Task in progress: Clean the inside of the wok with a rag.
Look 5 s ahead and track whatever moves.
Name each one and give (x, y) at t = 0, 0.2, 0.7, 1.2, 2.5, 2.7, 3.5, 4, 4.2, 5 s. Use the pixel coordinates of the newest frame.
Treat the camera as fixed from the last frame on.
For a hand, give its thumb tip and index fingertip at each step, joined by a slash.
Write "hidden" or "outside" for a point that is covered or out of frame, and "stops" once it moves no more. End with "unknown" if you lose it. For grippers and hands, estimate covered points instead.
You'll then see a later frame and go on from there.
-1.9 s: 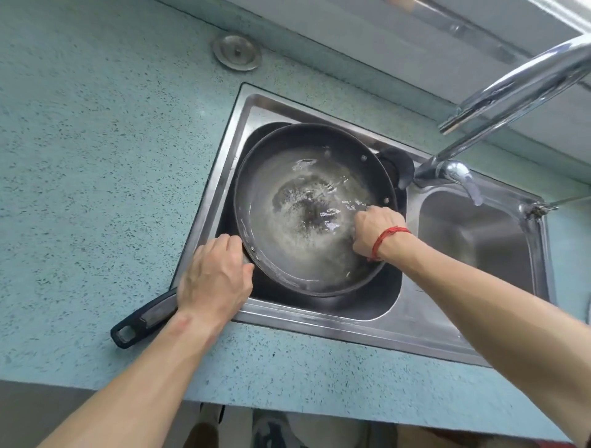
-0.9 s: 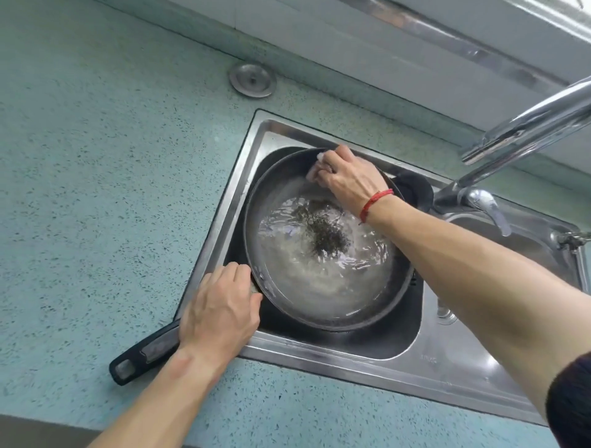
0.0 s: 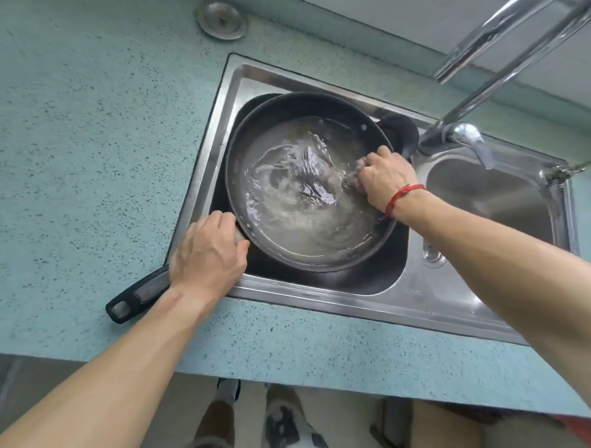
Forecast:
dark wok with black handle: (311, 182) (311, 182) (312, 182) (313, 183) (315, 182) (315, 181) (320, 193) (319, 193) (317, 189) (315, 182)
white rag with pink trim: (360, 173) (360, 209) (271, 238) (350, 221) (318, 250) (287, 246) (319, 168) (316, 231) (284, 229) (323, 181)
right hand: (363, 178)/(365, 179) (358, 210)/(367, 213) (276, 249)/(272, 235) (352, 220)/(353, 218) (310, 248)/(318, 251) (279, 248)/(269, 238) (327, 182)/(319, 185) (323, 235)/(318, 235) (286, 230)/(286, 239) (331, 194)/(322, 187)

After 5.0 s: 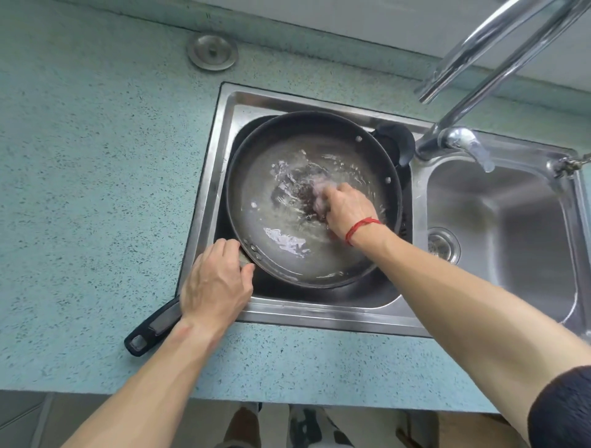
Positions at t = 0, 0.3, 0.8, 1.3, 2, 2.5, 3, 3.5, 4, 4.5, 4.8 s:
white rag with pink trim: (322, 196) (295, 233) (314, 189) (323, 238) (314, 232) (361, 185) (359, 182) (369, 177) (357, 194) (355, 197) (362, 186)
left hand: (248, 264)/(239, 258) (248, 263)/(239, 260) (248, 262)/(238, 258) (248, 261)/(238, 259) (250, 266)/(241, 260) (240, 265)/(236, 264) (242, 266)/(237, 263) (244, 267)/(237, 264) (251, 264)/(235, 238) (334, 199)/(322, 177) (386, 190)/(362, 165)
right hand: (331, 209)/(322, 201) (298, 235)/(296, 233) (316, 198)/(309, 192) (328, 242)/(319, 235) (316, 235)/(312, 218) (347, 195)/(352, 186) (342, 190)/(348, 190) (352, 182)/(357, 186) (337, 191)/(339, 194) (361, 154)/(340, 178) (366, 150)/(344, 175)

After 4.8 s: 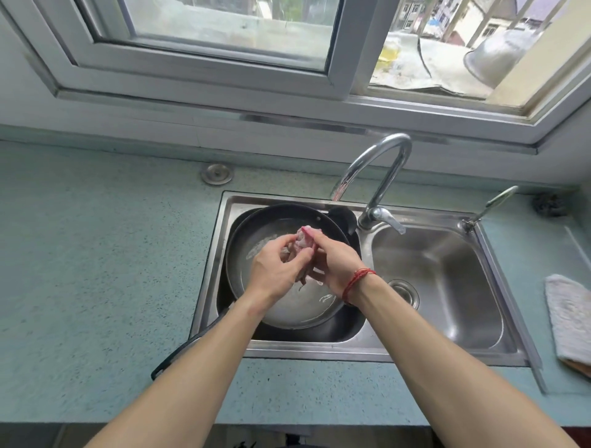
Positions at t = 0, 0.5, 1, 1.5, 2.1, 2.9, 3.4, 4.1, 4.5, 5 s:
white rag with pink trim: (304, 248) (312, 245) (306, 237) (313, 236) (316, 239) (297, 244) (308, 244) (298, 249) (296, 245) (302, 239)
left hand: (314, 248)/(304, 236) (317, 242)/(314, 230) (276, 221)/(280, 228) (278, 218)/(291, 240) (314, 237)/(319, 224) (279, 239)/(287, 230) (274, 247)/(303, 218) (295, 269)/(291, 258) (297, 263)/(296, 255) (298, 224)/(305, 219)
right hand: (303, 228)/(294, 242) (316, 220)/(304, 231) (336, 212)/(321, 224) (356, 190)/(337, 202) (320, 201)/(303, 223) (301, 248)/(302, 231) (297, 246)/(311, 246) (294, 246)/(299, 244) (299, 243)/(302, 235) (301, 255)/(311, 242)

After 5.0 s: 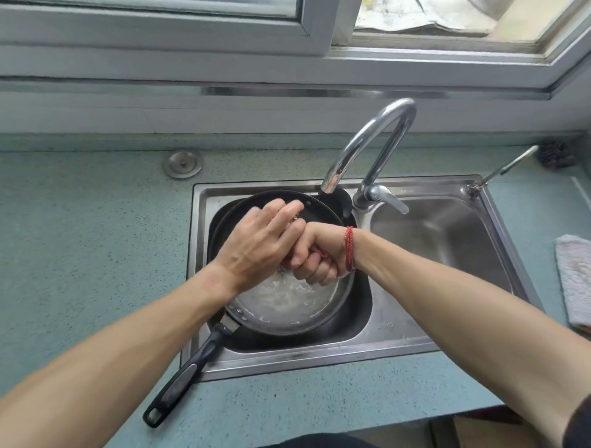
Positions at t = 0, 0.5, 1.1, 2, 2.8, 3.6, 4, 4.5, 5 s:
dark wok with black handle: (284, 263) (284, 263) (284, 263) (284, 263) (283, 259) (282, 261) (277, 263) (268, 255) (261, 239)
white rag with pink trim: (294, 248) (280, 242) (288, 251) (301, 252) (297, 272) (309, 261) (312, 263) (311, 262) (317, 265)
left hand: (287, 229)/(294, 220) (282, 250)/(266, 257) (300, 282)/(285, 264) (261, 295)/(251, 261) (205, 343)/(207, 334) (236, 349)/(214, 352) (235, 332)/(211, 359) (221, 326)/(200, 360) (209, 323)/(191, 355)
right hand: (294, 269)/(305, 251) (283, 251)/(290, 252) (290, 245)/(293, 240) (315, 258)/(312, 242) (303, 279)/(303, 266) (306, 278)/(317, 267) (309, 279)/(316, 268) stops

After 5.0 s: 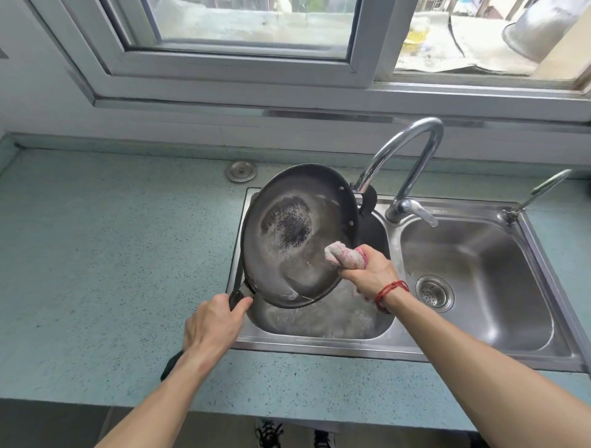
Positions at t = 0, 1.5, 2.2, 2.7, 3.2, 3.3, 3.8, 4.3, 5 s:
dark wok with black handle: (298, 236) (293, 242) (294, 235) (317, 259) (322, 261) stops
white rag with pink trim: (345, 257) (352, 268) (354, 269) (357, 264) (340, 262) (336, 260) (321, 253) (312, 263) (327, 271)
left hand: (248, 292)/(230, 317) (222, 290)/(214, 304) (252, 291)/(223, 315) (271, 300)/(245, 319) (269, 316)/(253, 324) (271, 315)/(253, 322) (270, 314)/(254, 316) (302, 253)/(301, 256) (313, 259)/(320, 247)
right hand: (337, 270)/(346, 260) (347, 285)/(358, 276) (348, 286)/(358, 276) (350, 279)/(360, 271) (328, 276)/(342, 272) (322, 263)/(338, 270) (318, 257)/(323, 270) (308, 274)/(321, 269) (327, 266)/(315, 254)

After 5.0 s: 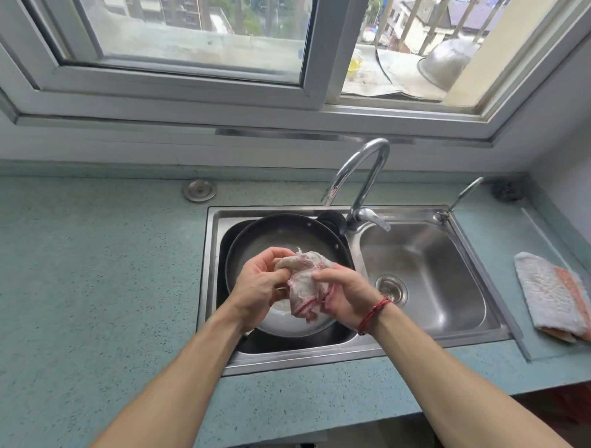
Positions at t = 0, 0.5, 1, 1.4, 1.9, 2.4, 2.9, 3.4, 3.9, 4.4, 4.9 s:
white rag with pink trim: (307, 283) (303, 272) (255, 293) (242, 282) (244, 303) (236, 265) (242, 301) (242, 276) (307, 303) (254, 314) (322, 268)
left hand: (292, 272)/(298, 261) (249, 312)/(246, 304) (255, 329)/(244, 324) (252, 332)/(240, 324) (251, 330)/(241, 329) (248, 330)/(236, 326) (249, 329)/(240, 329) (249, 329)/(238, 330) stops
right hand: (307, 277)/(293, 267) (300, 266)/(297, 265) (260, 304)/(259, 288) (246, 288)/(246, 275) (241, 299)/(243, 299) (238, 262)/(234, 256) (240, 296)/(240, 293) (245, 276)/(241, 273) (309, 301)/(304, 298) (250, 312)/(254, 310) (327, 262)/(325, 256)

